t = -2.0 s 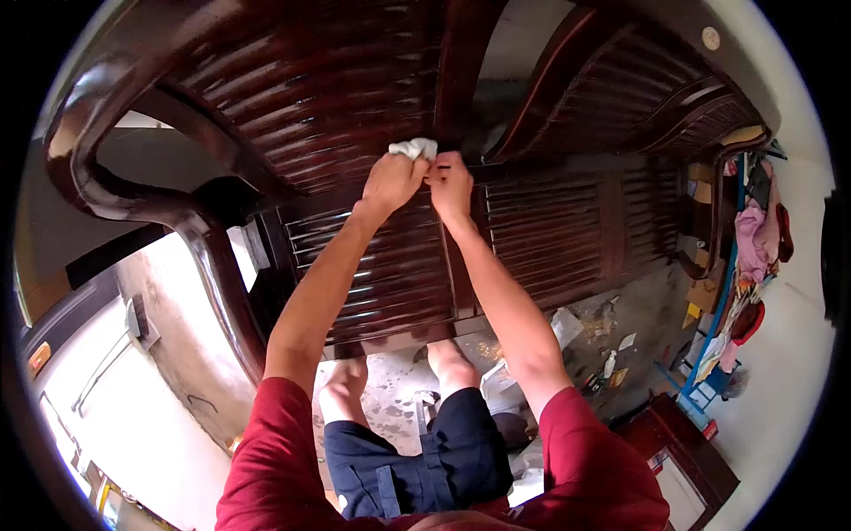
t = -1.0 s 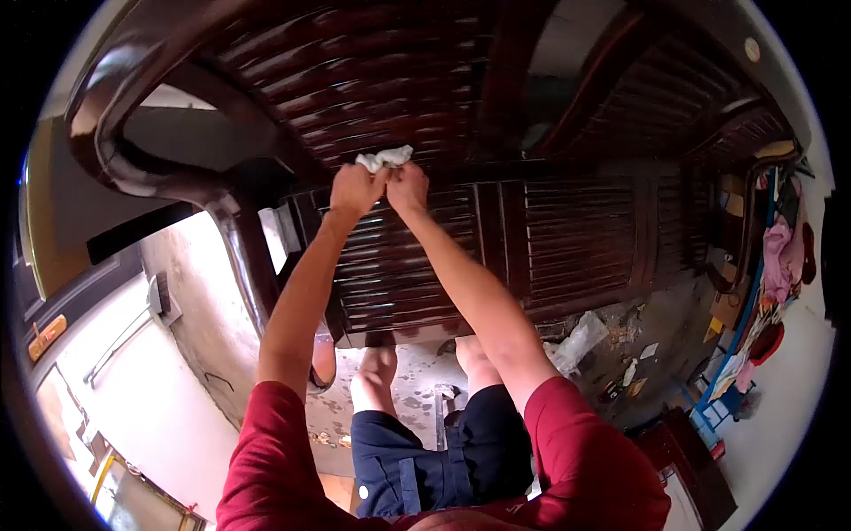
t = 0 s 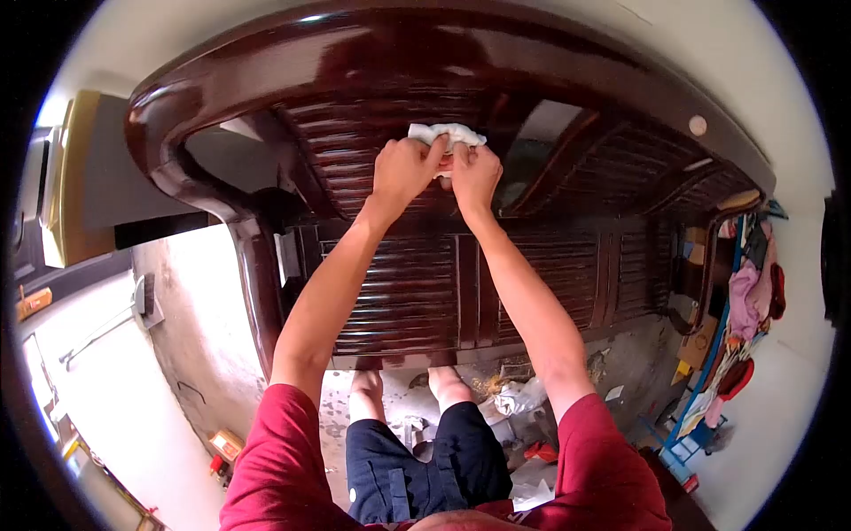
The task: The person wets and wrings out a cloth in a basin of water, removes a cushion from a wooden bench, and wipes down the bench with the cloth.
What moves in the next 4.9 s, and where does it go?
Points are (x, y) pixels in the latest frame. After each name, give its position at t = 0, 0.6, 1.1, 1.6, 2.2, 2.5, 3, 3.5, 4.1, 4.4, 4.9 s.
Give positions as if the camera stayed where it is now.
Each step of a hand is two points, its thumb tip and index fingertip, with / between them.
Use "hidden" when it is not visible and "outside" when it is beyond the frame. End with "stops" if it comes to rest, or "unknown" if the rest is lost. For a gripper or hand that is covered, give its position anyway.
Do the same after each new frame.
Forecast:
white cloth: (447, 135) (322, 146) (439, 135) (404, 276) (334, 247) (338, 229) (370, 227) (467, 231) (348, 238) (317, 235) (337, 334)
left hand: (442, 139)/(426, 159) (322, 150)/(321, 171) (450, 140)/(423, 155) (393, 295)/(376, 273) (317, 264)/(296, 251) (338, 258)/(331, 237) (375, 253)/(365, 231) (462, 263)/(457, 231) (353, 266)/(338, 245) (328, 259)/(311, 241) (348, 360)/(336, 344)
right hand: (460, 142)/(460, 151) (326, 152)/(332, 161) (453, 145)/(449, 140) (413, 274)/(420, 284) (347, 253)/(357, 253) (345, 256)/(332, 236) (379, 251)/(371, 232) (471, 256)/(464, 234) (353, 262)/(343, 246) (324, 257)/(313, 241) (344, 357)/(328, 343)

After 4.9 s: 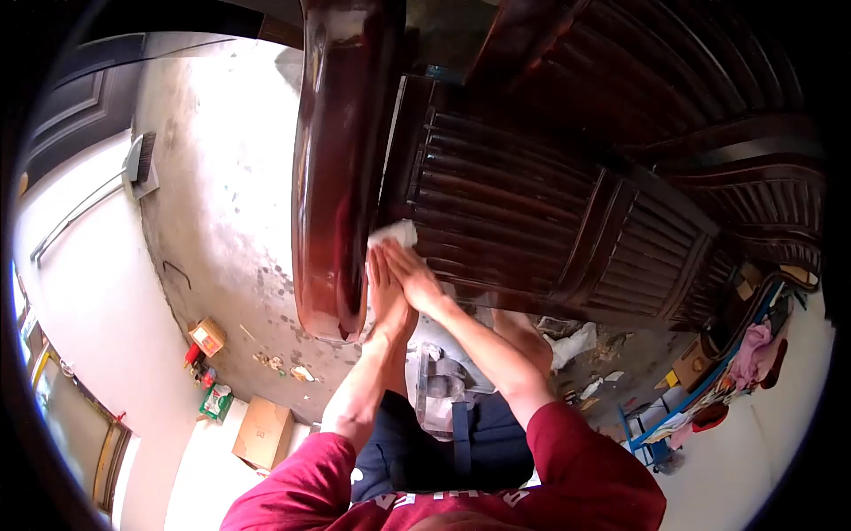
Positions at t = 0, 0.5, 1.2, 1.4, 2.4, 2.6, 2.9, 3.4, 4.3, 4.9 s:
white cloth: (394, 238) (435, 165) (412, 238) (396, 239) (425, 216) (473, 227) (492, 216) (420, 154) (466, 130) (593, 158)
left hand: (396, 274)/(386, 250) (425, 203)/(421, 172) (414, 286)/(404, 258) (405, 289)/(389, 259) (428, 261)/(437, 232) (468, 261)/(479, 242) (484, 251)/(502, 223) (408, 188)/(420, 155) (461, 165)/(467, 135) (576, 182)/(598, 162)
right hand: (399, 271)/(383, 249) (434, 198)/(431, 171) (422, 281)/(410, 258) (401, 282)/(395, 264) (440, 261)/(431, 243) (477, 278)/(471, 259) (485, 265)/(482, 250) (416, 205)/(413, 196) (466, 178)/(459, 155) (571, 192)/(576, 175)

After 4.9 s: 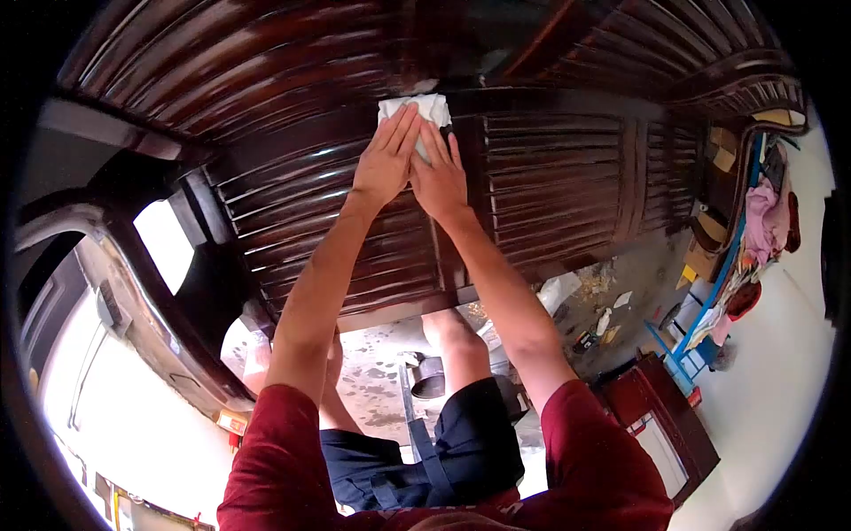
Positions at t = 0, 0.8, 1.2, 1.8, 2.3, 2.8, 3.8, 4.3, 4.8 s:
white cloth: (415, 114) (441, 263) (435, 244) (408, 208) (284, 268) (413, 267) (312, 317) (352, 286) (458, 242)
left hand: (407, 153)/(417, 116) (437, 317)/(444, 287) (434, 281)/(433, 251) (399, 245)/(395, 208) (298, 302)/(276, 282) (425, 303)/(403, 279) (326, 348)/(301, 332) (371, 321)/(348, 301) (460, 282)/(456, 253)
right hand: (412, 164)/(408, 143) (457, 316)/(448, 300) (438, 274)/(441, 248) (398, 238)/(406, 207) (300, 298)/(280, 281) (434, 300)/(413, 283) (329, 320)/(312, 313) (379, 318)/(354, 305) (464, 282)/(463, 256)

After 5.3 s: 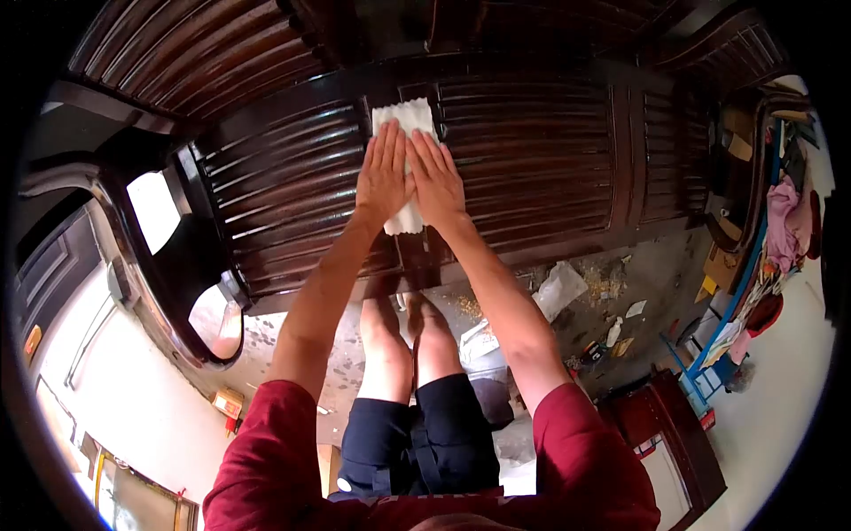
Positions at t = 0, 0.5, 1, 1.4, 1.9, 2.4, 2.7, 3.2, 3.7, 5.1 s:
white cloth: (404, 149) (407, 139) (386, 113) (257, 148) (286, 140) (390, 95) (475, 80) (574, 87) (440, 99) (475, 170)
left hand: (412, 167)/(402, 130) (411, 159)/(401, 121) (389, 136)/(382, 98) (267, 155)/(239, 134) (306, 154)/(277, 125) (418, 115)/(398, 87) (500, 105)/(479, 79) (581, 119)/(574, 86) (456, 126)/(438, 92) (487, 188)/(477, 149)
right hand: (415, 176)/(410, 141) (412, 163)/(412, 130) (388, 138)/(383, 104) (269, 157)/(245, 136) (306, 162)/(286, 133) (421, 115)/(410, 87) (498, 110)/(494, 82) (576, 121)/(583, 94) (457, 136)/(449, 99) (492, 196)/(489, 162)

